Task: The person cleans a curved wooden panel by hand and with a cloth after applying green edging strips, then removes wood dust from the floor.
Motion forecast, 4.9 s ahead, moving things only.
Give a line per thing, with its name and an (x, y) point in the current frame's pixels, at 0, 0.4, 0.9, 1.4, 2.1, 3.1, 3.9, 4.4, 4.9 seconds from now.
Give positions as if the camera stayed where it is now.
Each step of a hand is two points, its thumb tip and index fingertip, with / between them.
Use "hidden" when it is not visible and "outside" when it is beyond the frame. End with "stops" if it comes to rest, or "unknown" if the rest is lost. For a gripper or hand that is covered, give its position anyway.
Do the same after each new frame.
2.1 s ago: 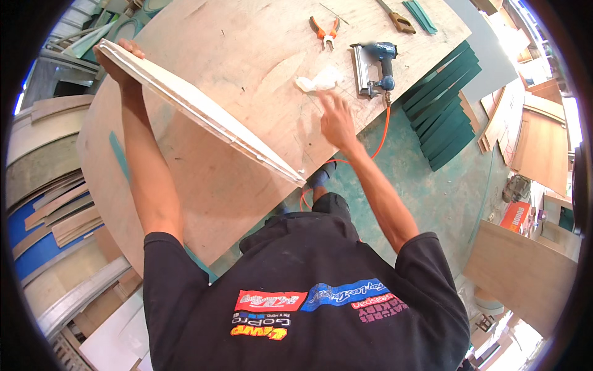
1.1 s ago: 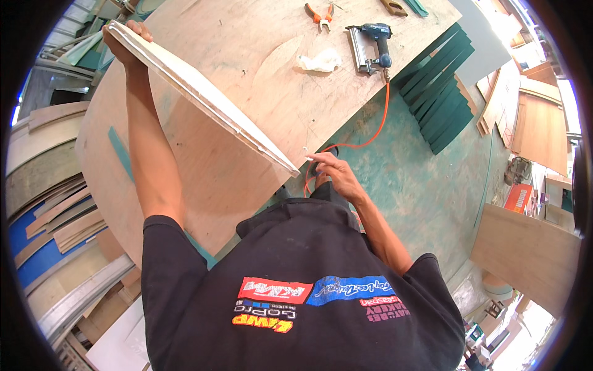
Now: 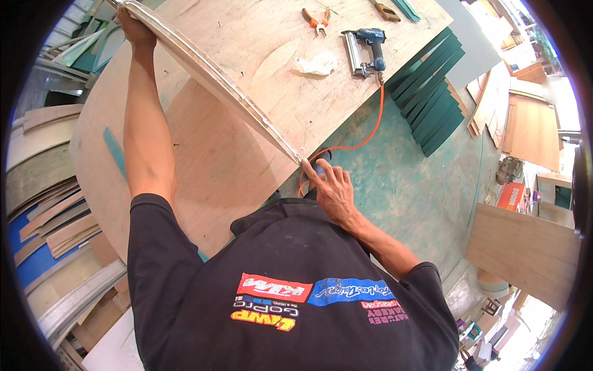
curved triangular plywood panel: (215, 83) (220, 79) (211, 76) (205, 78) (195, 98) (210, 80) (199, 97) (189, 103) (197, 97)
left hand: (119, 9)/(138, 14) (126, 7)/(141, 4) (113, 15)/(139, 2) (112, 21)/(141, 16) (101, 47)/(111, 53) (121, 14)/(130, 14) (107, 22)/(132, 25) (93, 43)/(121, 40) (97, 41)/(116, 41)
right hand: (324, 180)/(305, 162) (321, 177)/(310, 153) (317, 173)/(303, 154) (303, 135)/(290, 112) (315, 171)/(300, 158) (321, 174)/(307, 152) (314, 163)/(300, 139) (317, 164)/(320, 141) (323, 145)/(295, 146)

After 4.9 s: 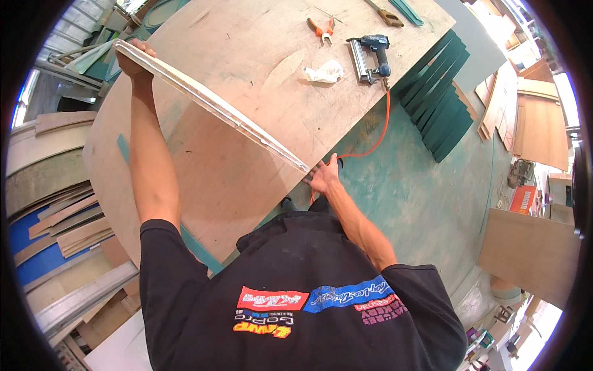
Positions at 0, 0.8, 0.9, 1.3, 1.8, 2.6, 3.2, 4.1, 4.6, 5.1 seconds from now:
curved triangular plywood panel: (213, 104) (217, 102) (220, 103) (214, 107) (214, 109) (197, 140) (219, 181) (241, 147) (237, 140) (227, 144)
left hand: (117, 47)/(135, 48) (132, 34)/(145, 41) (128, 37)/(147, 40) (118, 50)/(135, 52) (112, 65)/(133, 66) (101, 126)/(126, 119) (159, 224)/(166, 207) (216, 187)/(203, 189) (210, 181)/(202, 184) (203, 197)/(199, 200)
right hand: (335, 153)/(308, 154) (331, 153)/(311, 167) (335, 152)/(315, 168) (352, 151)/(331, 169) (348, 142)/(320, 147) (349, 133)/(343, 144) (298, 156)/(309, 148) (293, 115)/(306, 101) (285, 103)/(296, 90) (285, 106)/(292, 92)

